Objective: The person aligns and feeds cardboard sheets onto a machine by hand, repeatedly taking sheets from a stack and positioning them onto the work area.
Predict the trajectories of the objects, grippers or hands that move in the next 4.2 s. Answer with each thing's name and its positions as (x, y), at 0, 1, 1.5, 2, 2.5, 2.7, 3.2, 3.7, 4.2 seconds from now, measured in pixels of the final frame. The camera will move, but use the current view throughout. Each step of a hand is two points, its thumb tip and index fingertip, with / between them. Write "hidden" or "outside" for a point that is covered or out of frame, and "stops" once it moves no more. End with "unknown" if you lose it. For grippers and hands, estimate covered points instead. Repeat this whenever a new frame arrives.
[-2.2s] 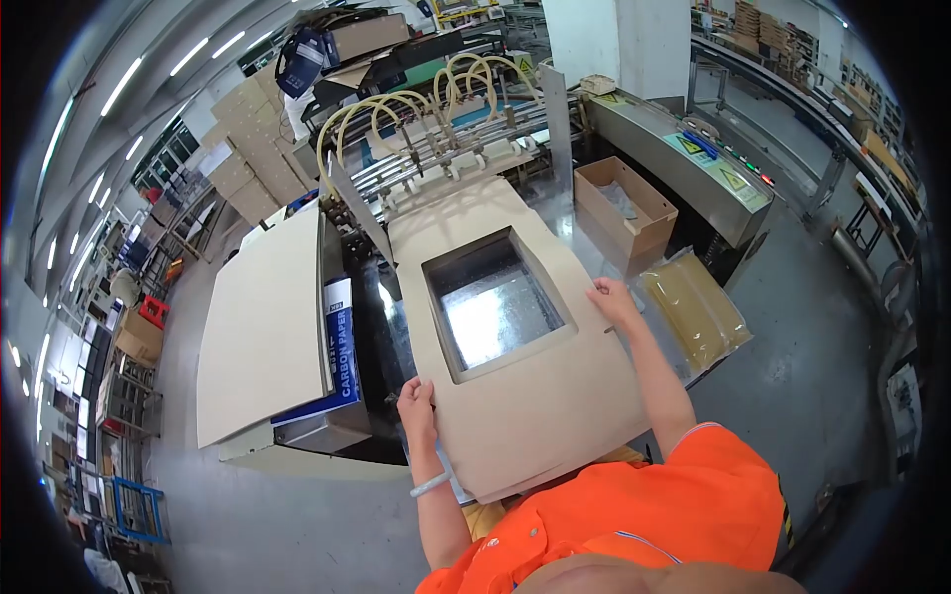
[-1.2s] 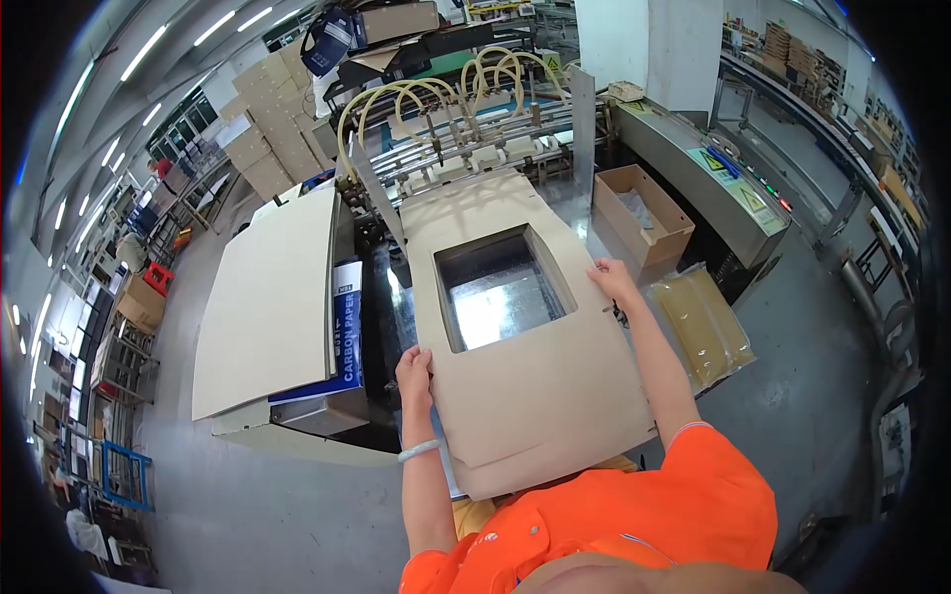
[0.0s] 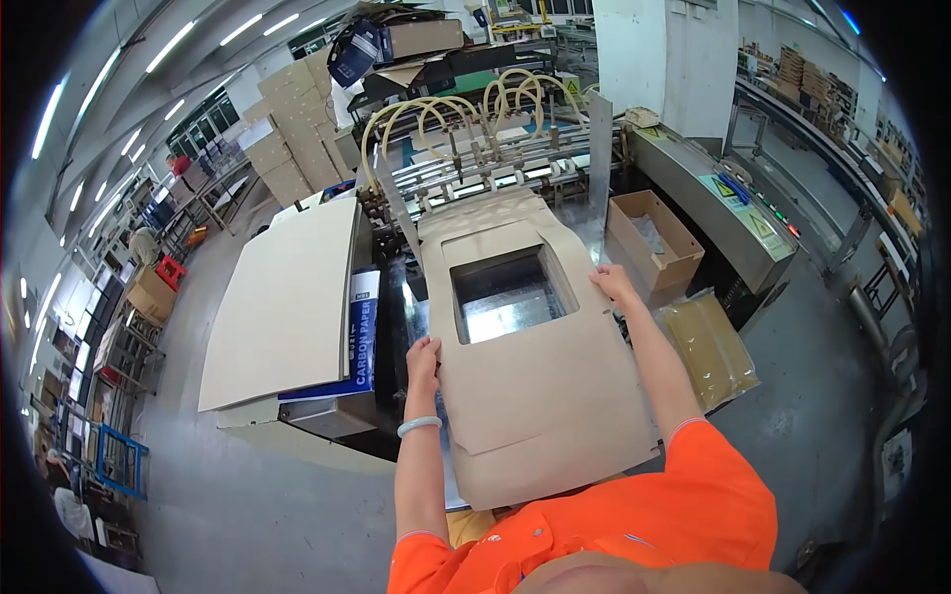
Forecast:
cardboard sheet with window cutout: (516, 301) (511, 295) (506, 284) (504, 284) (499, 274) (499, 272) (496, 263) (493, 255) (488, 245)
left hand: (436, 340)/(437, 337) (432, 378)/(442, 371) (487, 397)/(477, 375) (514, 412)/(505, 391) stops
right hand: (590, 280)/(590, 280) (631, 330)/(617, 325) (606, 349)/(589, 348) (570, 355)/(566, 358) (557, 337)/(556, 340) (555, 328)/(553, 332) (547, 312)/(546, 315) (541, 293)/(539, 296) (532, 277)/(531, 281)

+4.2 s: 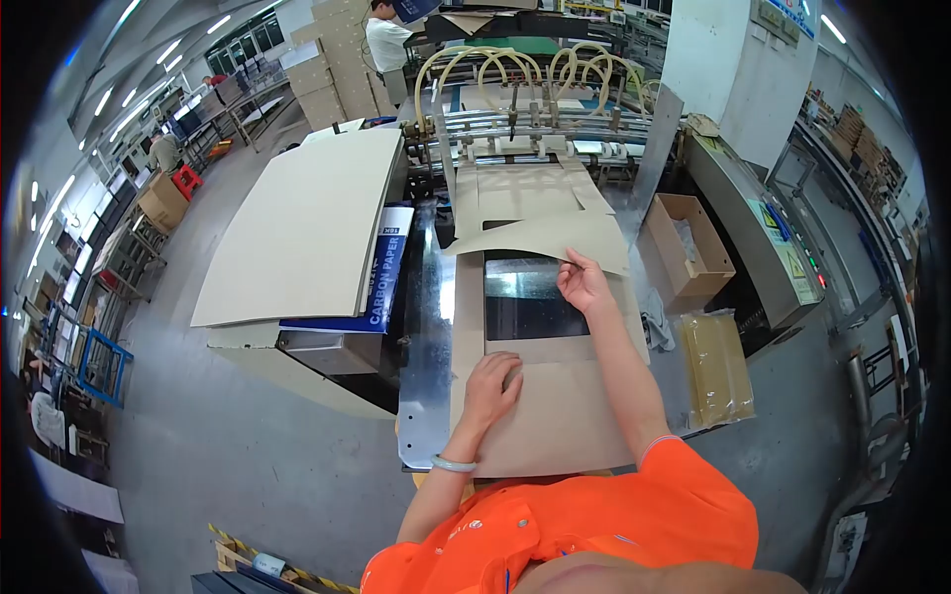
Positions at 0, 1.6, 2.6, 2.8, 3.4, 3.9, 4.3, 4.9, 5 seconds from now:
cardboard sheet with window cutout: (530, 208) (533, 183) stops
plain cardboard sheet: (302, 221) (302, 221) (302, 221) (300, 224) (296, 220) (333, 273) (383, 289) (481, 302) (491, 293)
right hand: (570, 251)/(568, 254) (440, 302)/(445, 300) (354, 312)/(359, 296) (348, 306)/(354, 281) (349, 294)/(354, 276) (398, 352)/(417, 353) (541, 344)/(538, 347) (670, 251)/(667, 248) (677, 238)/(677, 225)

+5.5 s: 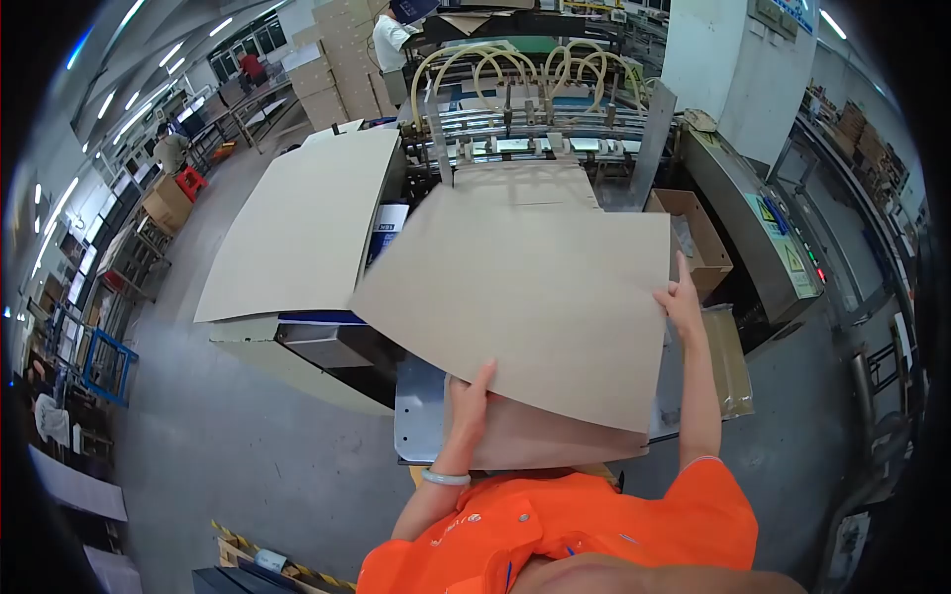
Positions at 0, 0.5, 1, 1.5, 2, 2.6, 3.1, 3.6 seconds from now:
plain cardboard sheet: (532, 297) (556, 272) (555, 265) (547, 259) (548, 257) (547, 253) (555, 249) (561, 246)
left hand: (482, 362)/(475, 354) (502, 338)/(498, 339) (513, 328)/(513, 332) (506, 350)/(496, 339) (508, 357)/(497, 344) (503, 361)/(498, 344) (460, 310)/(432, 303) (504, 364)/(481, 336)
right hand: (658, 290)/(663, 265) (671, 262)/(679, 247) (589, 346)/(578, 348) (608, 319)/(605, 329) (608, 311)/(603, 322) stops

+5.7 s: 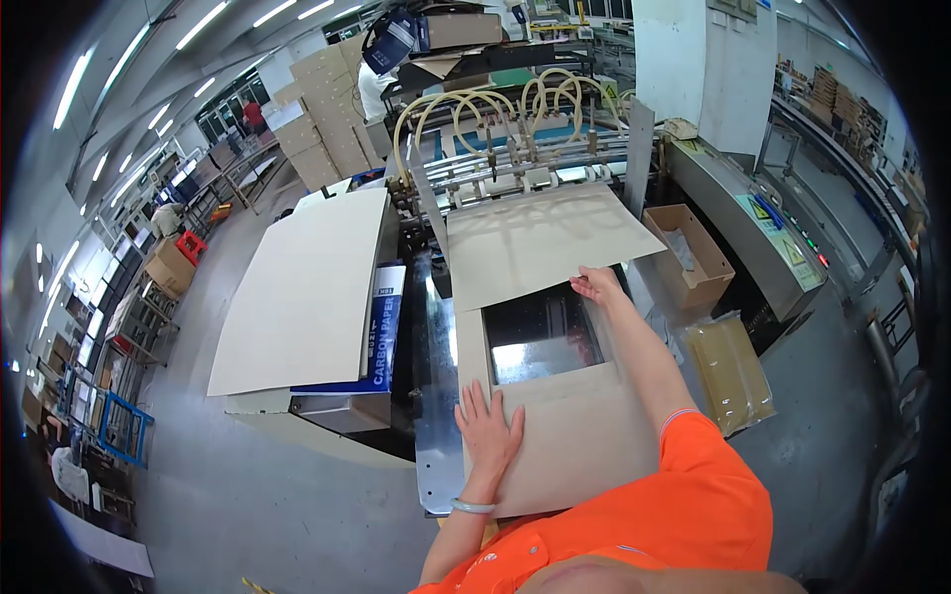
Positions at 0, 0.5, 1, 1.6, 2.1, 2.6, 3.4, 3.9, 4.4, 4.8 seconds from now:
plain cardboard sheet: (545, 238) (546, 235) (537, 218) stops
right hand: (570, 264)/(568, 264) (576, 272)/(572, 271) (602, 326)/(605, 305) (607, 328)/(605, 308) (612, 321)/(612, 310) (665, 343)/(667, 340) (622, 320)/(631, 309) (620, 326)/(634, 313) (627, 320)/(635, 308) (632, 320)/(638, 315)

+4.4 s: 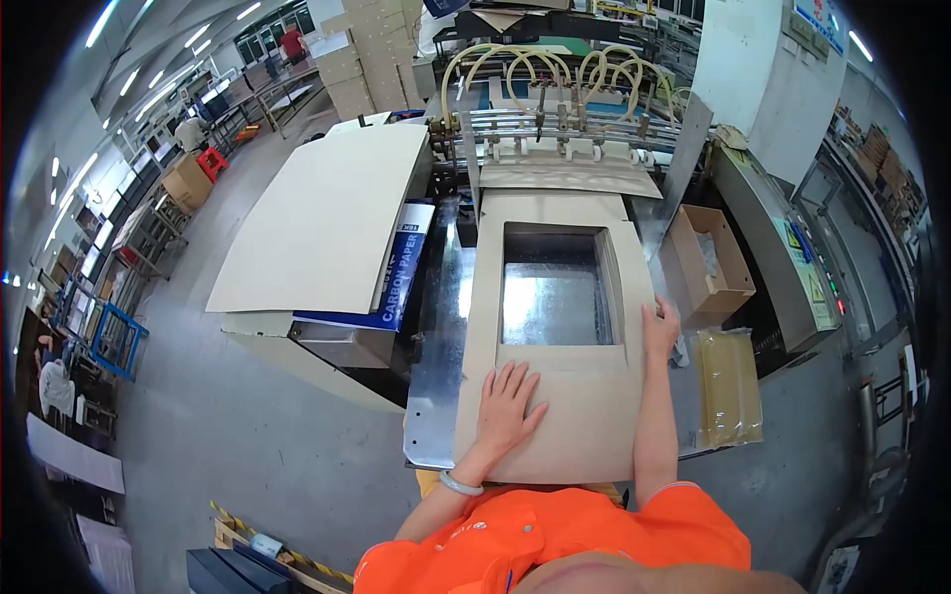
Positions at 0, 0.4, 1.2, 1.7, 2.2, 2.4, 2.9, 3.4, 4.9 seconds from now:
cardboard sheet with window cutout: (560, 319) (560, 319) (560, 319) (560, 319) (559, 322) (562, 320) (560, 319) (559, 308) (562, 274)
left hand: (544, 402)/(536, 374) (545, 404)/(538, 374) (544, 403)/(538, 375) (541, 401)/(536, 374) (497, 361)/(472, 332) (491, 350)/(469, 321) (469, 319)/(469, 313) (469, 299)/(470, 298) (446, 323)/(469, 324)
right hand: (645, 308)/(655, 298) (649, 310)/(655, 307) (651, 329)/(655, 318) (650, 333)/(652, 331) (651, 330)/(652, 318) (652, 329)/(652, 322) (648, 315)/(646, 313) (647, 301)/(645, 300) (661, 340)/(649, 330)

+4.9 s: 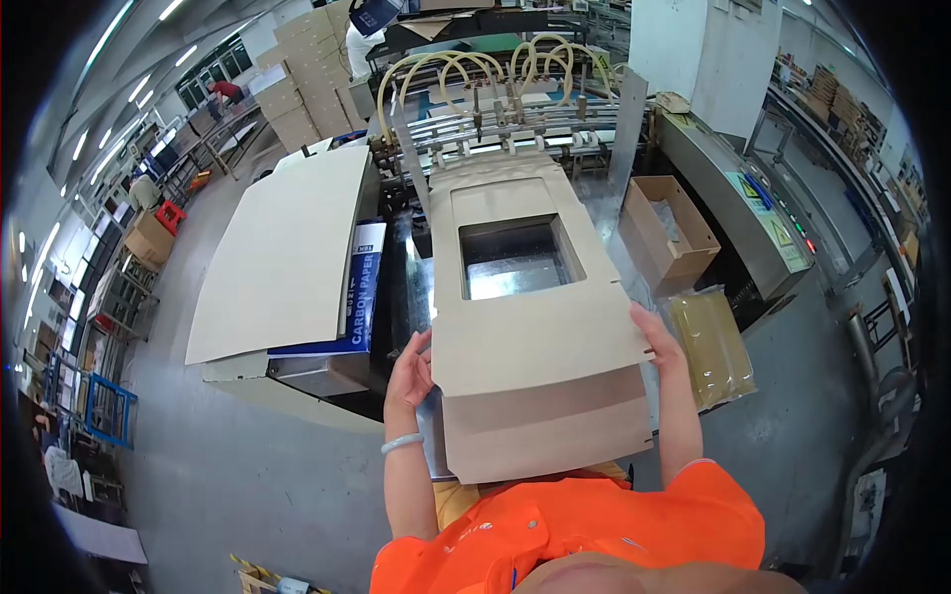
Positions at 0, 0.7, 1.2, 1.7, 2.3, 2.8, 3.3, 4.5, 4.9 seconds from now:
cardboard sheet with window cutout: (522, 267) (513, 262) (511, 251) (511, 240) (508, 231) (505, 225) (505, 218) (507, 210) (500, 219)
left hand: (415, 335)/(438, 332) (424, 360)/(461, 339) (428, 359)/(467, 344) (431, 359)/(465, 346) (434, 356)/(469, 340) (437, 355)/(470, 339) unknown
right hand: (632, 313)/(618, 306) (584, 349)/(565, 346) (554, 340)/(550, 341) (551, 324)/(547, 328) (544, 298)/(541, 301) (540, 283)/(537, 286) (536, 273)/(533, 276) (521, 270)/(516, 272) (503, 315)/(500, 313)

